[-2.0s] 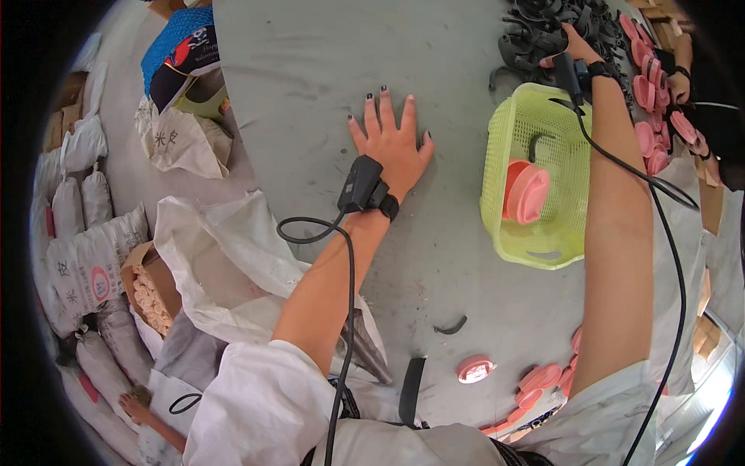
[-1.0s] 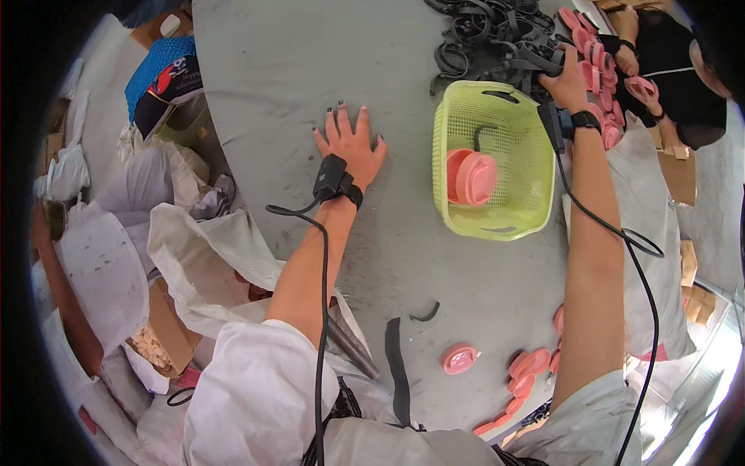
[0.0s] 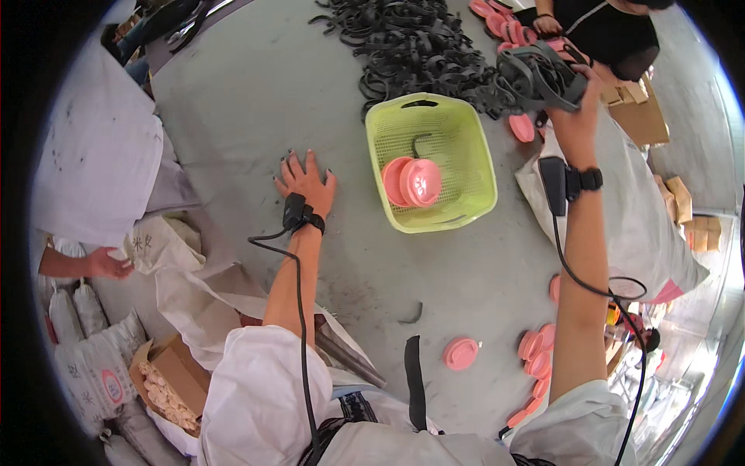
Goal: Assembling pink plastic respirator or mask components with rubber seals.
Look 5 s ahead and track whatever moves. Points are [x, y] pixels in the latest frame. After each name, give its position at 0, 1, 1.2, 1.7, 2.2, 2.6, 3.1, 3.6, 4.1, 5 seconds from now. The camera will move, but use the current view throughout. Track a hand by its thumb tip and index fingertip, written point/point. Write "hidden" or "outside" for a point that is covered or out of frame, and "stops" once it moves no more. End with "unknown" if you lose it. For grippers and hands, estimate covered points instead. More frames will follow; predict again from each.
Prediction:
bunch of dark gray curved plastic handles: [540, 77] [497, 322] [498, 320] [482, 323] stops
bunch of dark gray curved plastic handles: hidden hidden hidden hidden hidden hidden hidden hidden [482, 85] [447, 58]
dark gray curved plastic handle: hidden [499, 160] [499, 160] [467, 137] [489, 192] [504, 234] [460, 301] stops
dark gray curved plastic handle: hidden [508, 186] [508, 186] [508, 186] [508, 186] [508, 186] [503, 191] [511, 296] hidden hidden
left hand: [325, 173]/[308, 152] [322, 174]/[307, 158] [360, 171]/[349, 151] [455, 137]/[459, 119] [435, 140]/[438, 130] [495, 230]/[497, 227] [479, 216]/[488, 197] [487, 286]/[493, 281] [480, 104]/[481, 73] [439, 75]/[439, 47]
right hand: [542, 91]/[574, 66] [491, 337]/[518, 319] [504, 327]/[523, 315] [493, 296]/[493, 293] [491, 322]/[492, 319] [492, 321]/[493, 318] [491, 323]/[491, 321] [521, 322]/[519, 321] [505, 245]/[521, 245] [507, 249]/[524, 249]

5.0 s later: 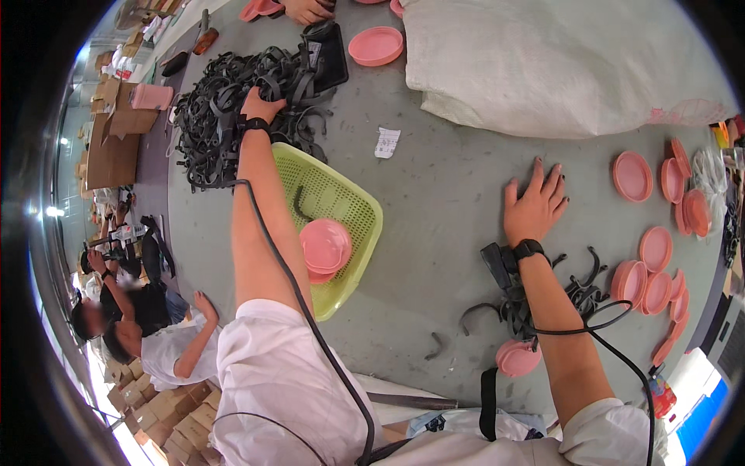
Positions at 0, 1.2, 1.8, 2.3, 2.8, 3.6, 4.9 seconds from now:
bunch of dark gray curved plastic handles: [271, 84] [192, 136] [135, 198] [453, 323] [542, 278] hidden hidden
left hand: [284, 103]/[259, 86] [204, 153]/[178, 140] [154, 228]/[131, 214] [438, 365]/[419, 347] [546, 307]/[556, 269] [494, 366]/[488, 358] outside
right hand: [516, 184]/[541, 162] [511, 175]/[536, 154] [512, 173]/[535, 152] [564, 191]/[559, 175] [581, 326]/[576, 317] [571, 365]/[573, 362] [567, 364]/[569, 355]

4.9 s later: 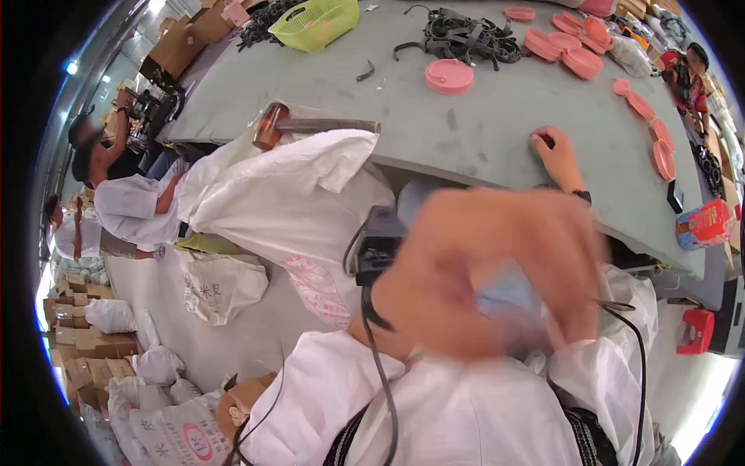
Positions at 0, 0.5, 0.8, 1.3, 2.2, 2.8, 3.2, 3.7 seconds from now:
short dark gray curved plastic piece: [368, 72] [369, 77] [334, 35] hidden hidden hidden hidden hidden
broken pink lid piece: [620, 86] [620, 86] [620, 86] [620, 86] [618, 95] outside [320, 14] hidden
left hand: [508, 325]/[537, 313] [363, 80]/[355, 73] [332, 44]/[326, 44] [382, 36]/[378, 19] [431, 66]/[420, 57] [446, 64]/[433, 55] [450, 62]/[436, 53] [443, 62]/[434, 54]
right hand: [529, 140]/[529, 138] [514, 107]/[518, 106] [517, 108]/[521, 109] [522, 104]/[523, 102] [616, 106]/[620, 113] outside [375, 22]/[368, 13] [495, 74]/[491, 64]

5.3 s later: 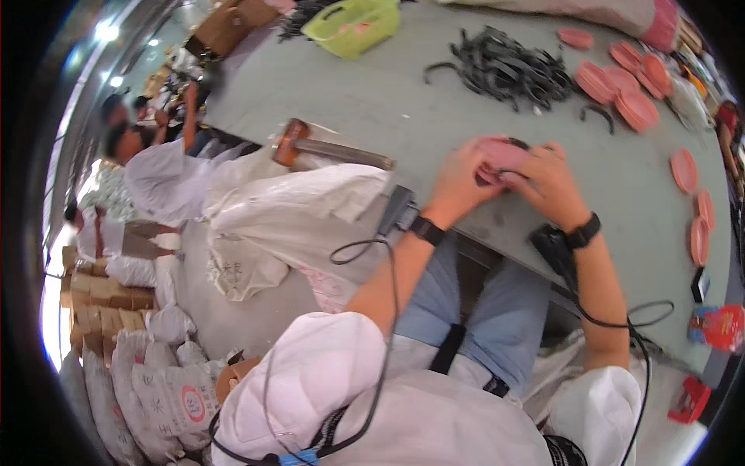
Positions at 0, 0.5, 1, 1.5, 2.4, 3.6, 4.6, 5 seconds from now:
round pink plastic lid: [501, 162] [498, 159] [502, 158] [514, 172] [513, 173] [514, 173] [511, 186] [519, 188]
dark gray curved plastic handle: [489, 177] [489, 175] [497, 178] [505, 189] [506, 191] [501, 189] [487, 198] [510, 204]
left hand: [505, 192]/[495, 168] [502, 191]/[489, 171] [506, 188]/[490, 175] [509, 199]/[495, 184] [511, 201]/[498, 185] [509, 198]/[499, 184] [499, 210]/[491, 189] [514, 216]/[506, 195]
right hand: [513, 178]/[512, 169] [511, 185]/[513, 169] [519, 185]/[517, 170] [528, 156]/[529, 150] [532, 148]/[533, 147] [516, 150]/[527, 141] [518, 171]/[535, 169] [526, 169]/[544, 170]

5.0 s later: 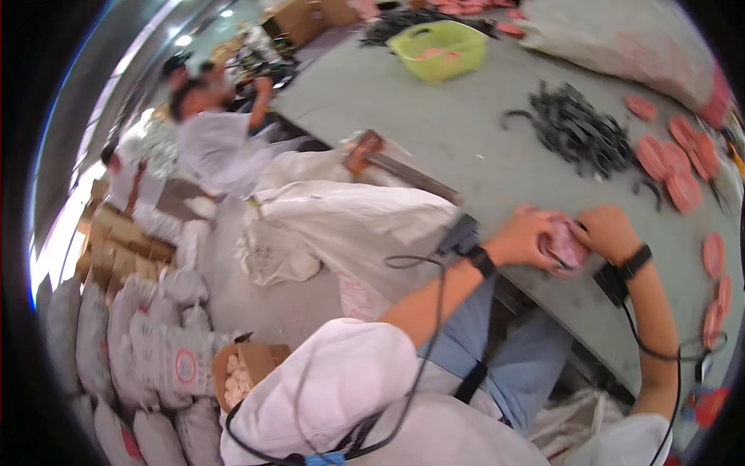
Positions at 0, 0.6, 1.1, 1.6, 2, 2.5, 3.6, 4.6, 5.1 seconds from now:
dark gray curved plastic handle: [552, 257] [547, 252] [568, 265] hidden hidden hidden [555, 254] stops
left hand: [553, 270]/[550, 249] [550, 267]/[545, 244] [575, 274]/[564, 238] [577, 271]/[571, 231] [570, 270]/[573, 225] [568, 264]/[566, 215] [564, 257]/[554, 209] stops
right hand: [573, 227]/[587, 230] [575, 222]/[588, 227] [584, 214]/[591, 224] [573, 230]/[566, 214] [567, 210]/[563, 210] [554, 196]/[552, 196] [571, 215]/[569, 213] stops

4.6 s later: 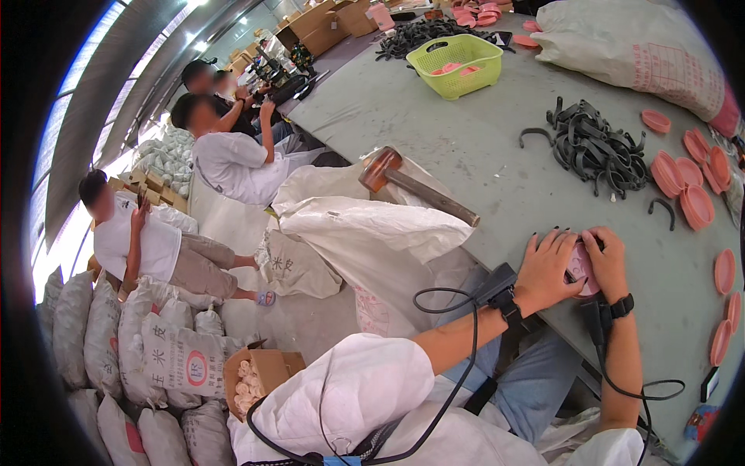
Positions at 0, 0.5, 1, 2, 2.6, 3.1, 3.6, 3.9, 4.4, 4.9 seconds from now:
round pink plastic lid: [583, 267] [583, 265] [583, 266] [387, 197] hidden hidden hidden hidden hidden hidden
dark gray curved plastic handle: [572, 276] [570, 276] [571, 277] [379, 171] hidden hidden hidden hidden hidden hidden
left hand: [579, 281]/[572, 232] [579, 281]/[575, 228] [579, 281]/[574, 232] [355, 190]/[360, 173] [347, 200]/[350, 200] [579, 194]/[581, 170] [596, 194]/[594, 184] [590, 188]/[587, 179] [597, 193]/[595, 177] [592, 187]/[585, 176]
right hand: [587, 235]/[588, 238] [587, 235]/[587, 238] [587, 236]/[588, 238] [602, 223]/[599, 231] [598, 227]/[597, 235] [609, 222]/[614, 215] [614, 228]/[617, 225] [612, 221]/[613, 218] [614, 228]/[616, 224] [604, 221]/[606, 218]

